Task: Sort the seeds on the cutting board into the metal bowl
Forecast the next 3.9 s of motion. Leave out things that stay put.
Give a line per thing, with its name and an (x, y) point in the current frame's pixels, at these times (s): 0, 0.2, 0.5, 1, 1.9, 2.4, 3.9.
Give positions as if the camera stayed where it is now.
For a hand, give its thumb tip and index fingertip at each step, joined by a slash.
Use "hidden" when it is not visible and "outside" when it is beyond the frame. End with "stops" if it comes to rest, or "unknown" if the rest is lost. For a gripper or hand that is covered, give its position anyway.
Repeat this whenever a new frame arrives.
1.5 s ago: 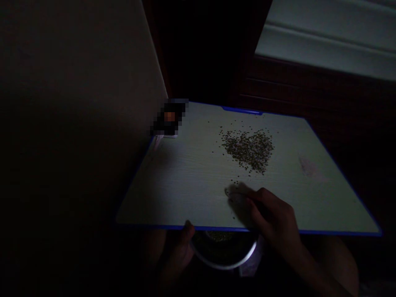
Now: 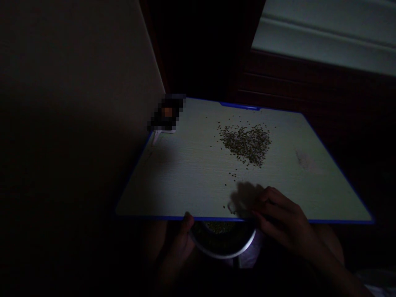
small spoon: (240, 210) (239, 213) (238, 213) (233, 198) (236, 188) (242, 174) (232, 179)
right hand: (255, 214)/(252, 216) (253, 218)/(250, 219) (253, 221)/(251, 222) (249, 209)/(245, 207) (251, 200)/(250, 198) (243, 181)/(246, 178) (239, 187)/(240, 183)

